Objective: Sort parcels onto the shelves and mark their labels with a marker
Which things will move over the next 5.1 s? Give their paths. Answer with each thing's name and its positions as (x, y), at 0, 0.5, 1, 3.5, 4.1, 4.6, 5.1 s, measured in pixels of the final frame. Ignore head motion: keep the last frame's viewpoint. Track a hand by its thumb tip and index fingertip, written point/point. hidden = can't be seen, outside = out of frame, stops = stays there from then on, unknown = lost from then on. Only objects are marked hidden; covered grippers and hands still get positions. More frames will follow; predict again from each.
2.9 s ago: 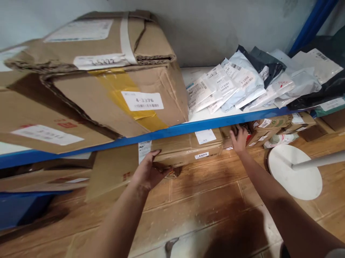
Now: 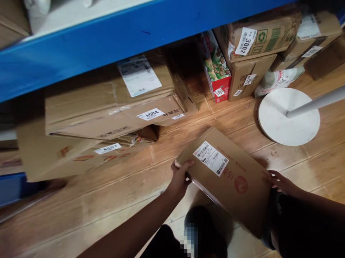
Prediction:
flat cardboard box labeled 4004: (111, 102) (111, 102) (111, 102) (136, 96) (155, 88) (189, 82) (189, 82)
cardboard box with round red logo: (227, 179) (228, 182) (188, 196) (195, 185) stops
large worn cardboard box with red print: (67, 156) (67, 156) (67, 156) (67, 156) (67, 156) (67, 156) (3, 139)
left hand: (192, 161)/(182, 161) (189, 168)/(177, 170) (136, 198)/(124, 210) (99, 102)/(122, 101) (128, 98)/(138, 93) (135, 112)/(123, 101) (96, 125)/(92, 131)
right hand: (265, 175)/(265, 174) (256, 167)/(258, 170) (224, 172)/(221, 158) (172, 76)/(181, 82) (198, 66)/(206, 69) (201, 84)/(198, 97) (123, 111)/(143, 89)

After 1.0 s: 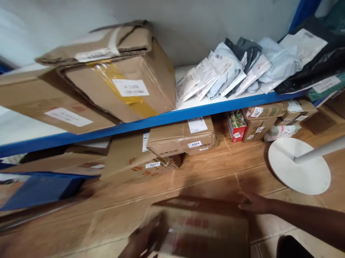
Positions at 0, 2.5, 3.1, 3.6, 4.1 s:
flat cardboard box labeled 4004: (181, 138) (190, 132) (203, 129) (222, 127) (222, 127)
cardboard box with round red logo: (199, 229) (207, 220) stops
large worn cardboard box with red print: (131, 161) (131, 161) (131, 161) (131, 161) (169, 146)
left hand: (165, 211)/(150, 224) (169, 134)/(178, 134) (187, 133)/(188, 131) (185, 142)/(181, 135) (160, 147)/(154, 151)
right hand: (238, 208)/(234, 194) (212, 124)/(215, 126) (230, 121)/(233, 121) (228, 129)/(224, 136) (176, 140)/(190, 128)

